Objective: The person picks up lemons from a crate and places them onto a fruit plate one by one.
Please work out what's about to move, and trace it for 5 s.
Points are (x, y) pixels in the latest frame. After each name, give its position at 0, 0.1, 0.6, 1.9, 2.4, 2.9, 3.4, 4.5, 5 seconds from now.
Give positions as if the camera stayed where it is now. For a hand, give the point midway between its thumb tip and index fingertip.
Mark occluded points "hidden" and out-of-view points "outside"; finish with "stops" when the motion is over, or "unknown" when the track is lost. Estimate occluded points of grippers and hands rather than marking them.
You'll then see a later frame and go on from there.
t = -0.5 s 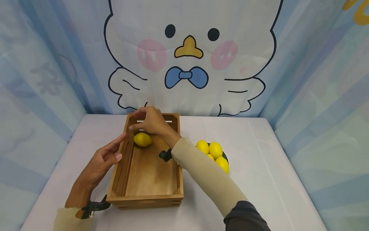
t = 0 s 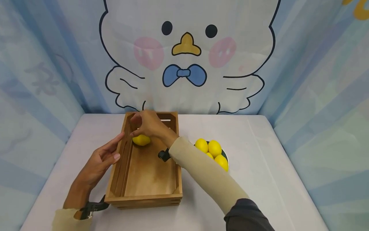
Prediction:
yellow lemon: (141, 139) (141, 139) (141, 139) (139, 138) (140, 140) (141, 144) (145, 149) (140, 172) (135, 172)
right hand: (133, 128) (133, 129) (136, 133) (139, 139) (139, 140) (141, 141) (143, 149) (138, 171) (134, 168)

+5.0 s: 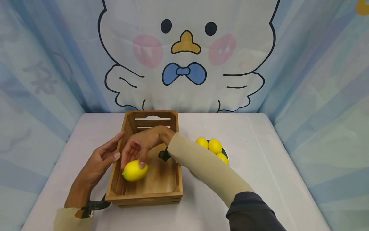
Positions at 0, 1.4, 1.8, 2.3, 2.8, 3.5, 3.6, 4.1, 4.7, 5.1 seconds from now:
yellow lemon: (135, 171) (126, 152) (125, 146) (134, 137) (153, 130) (179, 125) (184, 126) (190, 135) (192, 145) (191, 152)
right hand: (134, 167) (127, 147) (126, 143) (135, 136) (154, 128) (182, 124) (185, 124) (192, 133) (192, 144) (191, 150)

